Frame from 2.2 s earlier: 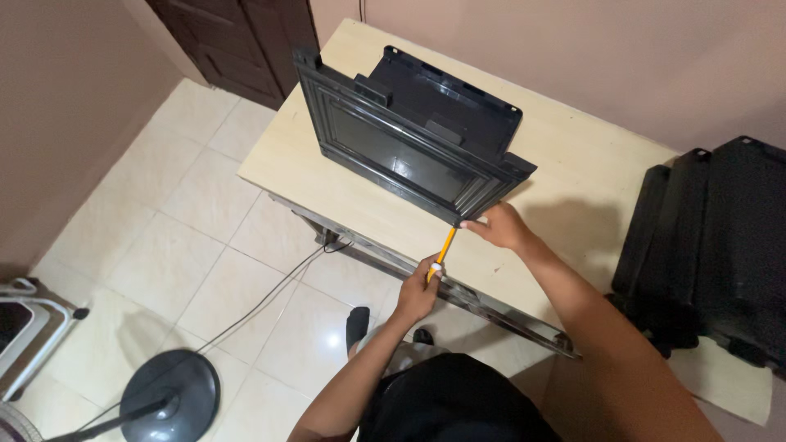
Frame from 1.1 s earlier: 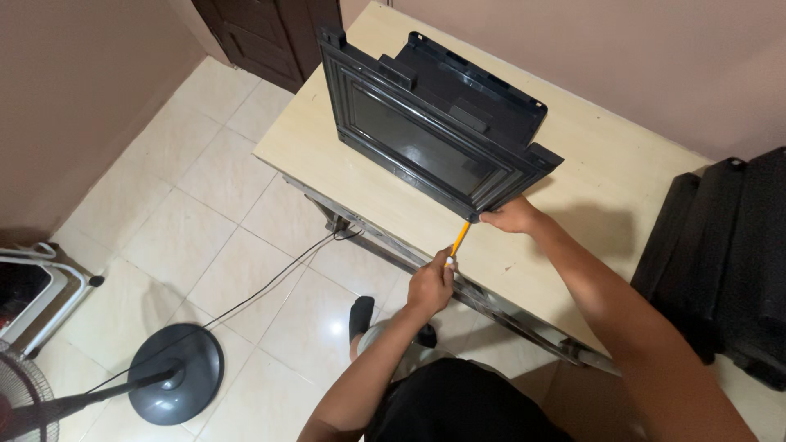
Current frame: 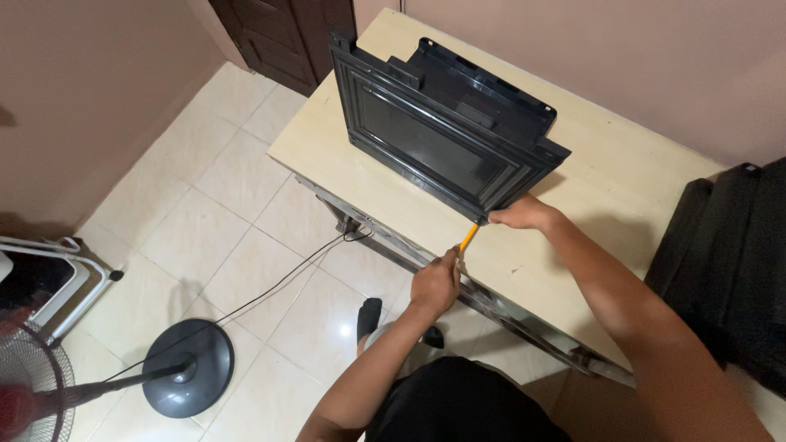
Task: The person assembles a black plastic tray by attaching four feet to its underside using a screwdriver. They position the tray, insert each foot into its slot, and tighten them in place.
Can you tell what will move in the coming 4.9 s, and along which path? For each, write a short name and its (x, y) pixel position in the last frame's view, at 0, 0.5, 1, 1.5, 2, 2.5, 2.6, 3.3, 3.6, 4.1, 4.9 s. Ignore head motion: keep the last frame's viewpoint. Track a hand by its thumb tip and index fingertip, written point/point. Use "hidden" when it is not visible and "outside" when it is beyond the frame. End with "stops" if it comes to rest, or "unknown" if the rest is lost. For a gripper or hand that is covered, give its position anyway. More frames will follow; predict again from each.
yellow and white screwdriver: (461, 252) (417, 253) (340, 178) (338, 137) (344, 134) (405, 164) stops
black ribbed panel with tabs: (435, 139) (432, 144) (442, 149) (466, 179) (483, 195) (480, 171) (498, 152) (572, 81) (573, 92) stops
black plastic tray: (483, 98) (483, 98) (482, 102) (484, 124) (490, 131) (496, 115) (455, 203) (516, 197) stops
left hand: (456, 268)/(456, 246) (414, 270)/(410, 250) (353, 194)/(344, 184) (348, 161)/(348, 148) (362, 176)/(344, 143) (376, 166)/(375, 144) (380, 151)/(376, 127) (415, 105)/(421, 93) (421, 102)/(425, 113) (426, 94)/(431, 110) (424, 101)/(431, 116)
right hand: (491, 220)/(492, 212) (489, 223)/(488, 207) (486, 225)/(497, 206) (508, 249)/(513, 239) (516, 255)/(521, 248) (524, 248)/(535, 227) (538, 244)/(552, 219) (653, 211)/(645, 199) (665, 212)/(651, 208) (661, 208)/(645, 201) (664, 210)/(644, 203)

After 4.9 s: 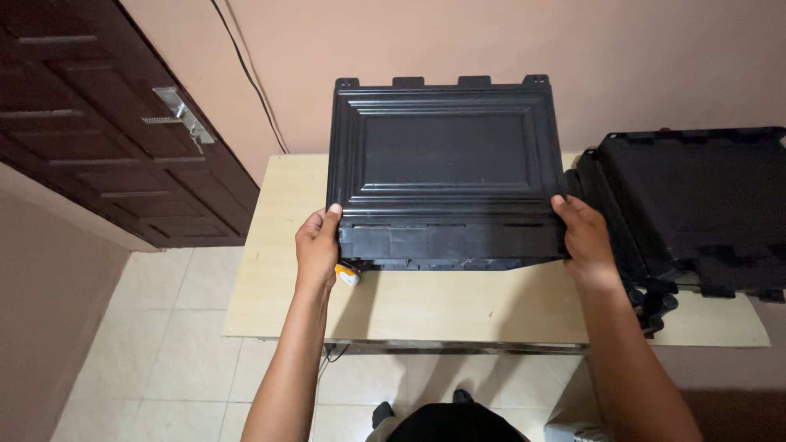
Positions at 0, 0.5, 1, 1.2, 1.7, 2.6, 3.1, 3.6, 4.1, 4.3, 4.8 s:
black ribbed panel with tabs: (445, 150) (443, 150) (445, 151) (443, 152) (439, 151) (441, 142) (445, 124) (449, 145) (547, 85) (611, 88) (767, 187)
left hand: (335, 206)/(347, 214) (333, 206)/(346, 211) (334, 205)/(346, 209) (332, 209)/(346, 218) (330, 208)/(345, 222) (331, 194)/(346, 208) (328, 191)/(344, 195) (351, 196)/(340, 187) (351, 199)/(326, 190) (348, 198)/(325, 189) (344, 200)/(327, 184)
right hand: (558, 197)/(543, 197) (558, 197)/(544, 197) (558, 201)/(544, 199) (557, 198)/(543, 200) (559, 200)/(547, 200) (558, 188)/(542, 194) (565, 182)/(548, 178) (558, 186)/(547, 189) (620, 179)/(607, 169) (665, 196)/(656, 188) (758, 255)/(757, 270)

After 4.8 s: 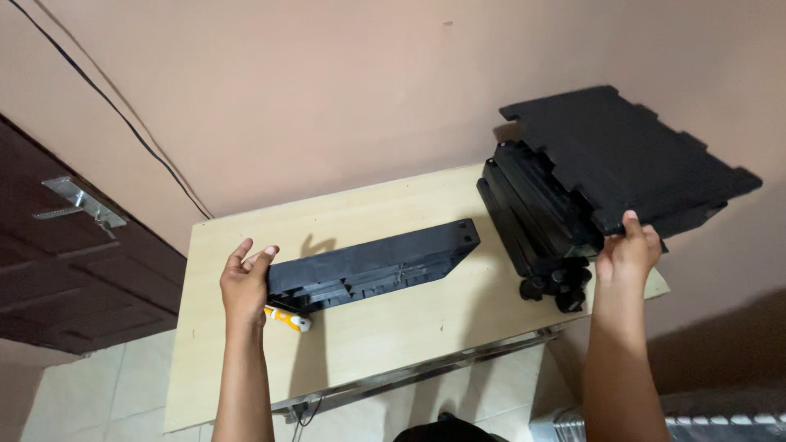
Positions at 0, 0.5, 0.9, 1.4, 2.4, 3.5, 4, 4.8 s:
black ribbed panel with tabs: (626, 153) (618, 172) (621, 172) (586, 170) stops
black plastic tray: (372, 265) (373, 264) (380, 262) (384, 268) (406, 273) (392, 274) (386, 280) (400, 277)
left hand: (270, 253)/(250, 241) (269, 251)/(250, 241) (270, 251)/(252, 241) (264, 266)/(252, 251) (324, 344)/(312, 310) (338, 339)/(319, 315) (307, 317)/(279, 310) (338, 246)/(333, 222)
right hand: (633, 211)/(635, 223) (633, 223)/(633, 230) (627, 236)/(649, 237) (502, 218)/(458, 244) (493, 301)/(488, 284) (462, 279)/(462, 262) (469, 282)/(479, 295) (404, 323)/(410, 345)

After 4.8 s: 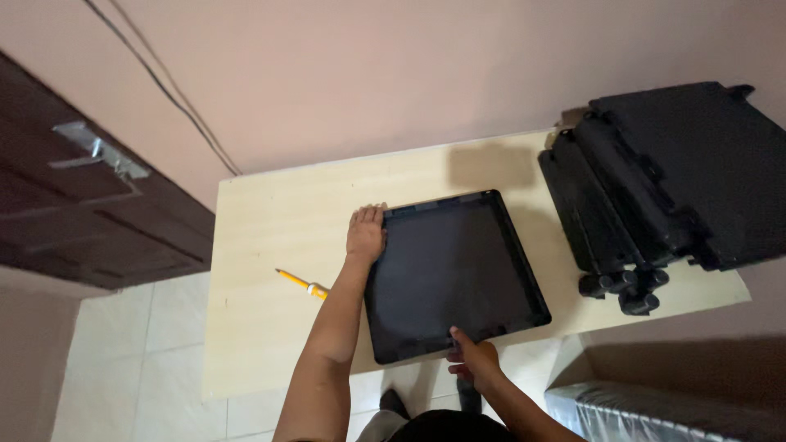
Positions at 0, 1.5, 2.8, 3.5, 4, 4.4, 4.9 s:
yellow and white screwdriver: (307, 286) (307, 286) (264, 309) (266, 323) stops
black plastic tray: (452, 275) (418, 270) (410, 267) (404, 276) stops
left hand: (384, 231)/(380, 204) (357, 322)/(344, 319) (283, 325)/(258, 312) (340, 343)/(327, 328) (503, 368)/(490, 321) (391, 316)/(370, 298) (329, 338)/(316, 324)
right hand: (454, 329)/(456, 349) (474, 254)/(487, 256) (462, 263)/(477, 255) (476, 313)/(481, 295) (485, 299)/(438, 296) (472, 377)/(456, 374) (587, 330)/(593, 321)

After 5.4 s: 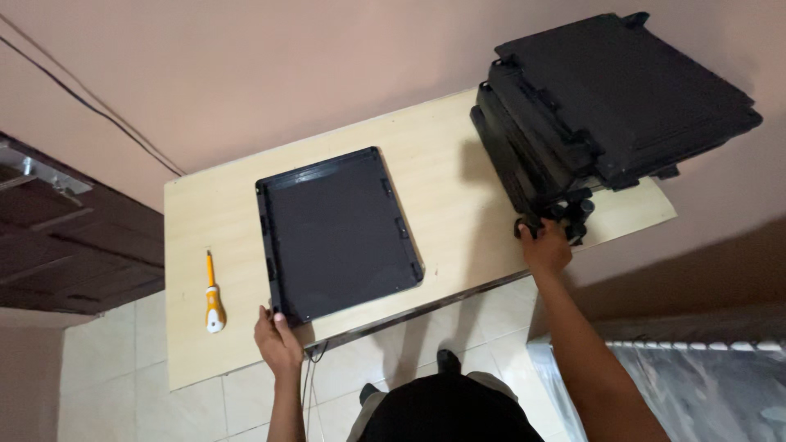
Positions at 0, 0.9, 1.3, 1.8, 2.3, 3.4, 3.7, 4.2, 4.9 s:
black plastic foot: (527, 228) (431, 222) stops
black plastic foot: (575, 232) (575, 232) (575, 232) (563, 227) (529, 242) (442, 244) stops
black plastic foot: hidden (549, 215) (549, 215) (549, 215) (549, 215) (549, 215) (557, 213) (465, 215) (461, 219)
left hand: (279, 317)/(262, 307) (309, 335)/(277, 325) (314, 328)/(271, 325) (311, 332)/(263, 328) (317, 330)/(269, 327) stops
right hand: (520, 228)/(543, 220) (428, 227)/(436, 216) (437, 240)/(457, 226) (546, 229)/(567, 217) (517, 239)/(535, 231) (514, 221)/(534, 211) (544, 218)/(569, 214) (457, 221)/(465, 208) (522, 225)/(555, 216)

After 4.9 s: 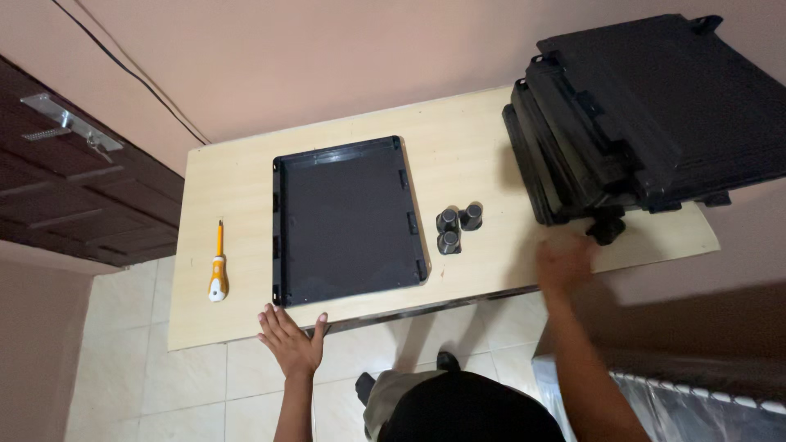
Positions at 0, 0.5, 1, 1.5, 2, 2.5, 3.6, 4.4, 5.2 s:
black plastic tray: (348, 221) (348, 221) (348, 221) (349, 224) (350, 221) (318, 193) (287, 200) (297, 201) (294, 197)
black plastic foot: (605, 228) (609, 240) (505, 260) (475, 279) (493, 293) (456, 298) (367, 286) (348, 281) (334, 277)
left hand: (322, 316)/(273, 307) (325, 318)/(276, 307) (326, 321)/(274, 313) (438, 276)/(410, 264) (437, 248)/(419, 245) (322, 221)/(315, 224) (296, 248)/(301, 240) (308, 266)/(314, 254) (305, 269)/(312, 255)
right hand: (541, 234)/(578, 229) (598, 240)/(628, 238) (519, 255)/(515, 255) (492, 281)/(478, 268) (509, 298)/(492, 286) (471, 295)/(461, 289) (407, 286)/(388, 263) (384, 277)/(378, 254) (373, 284)/(371, 252)

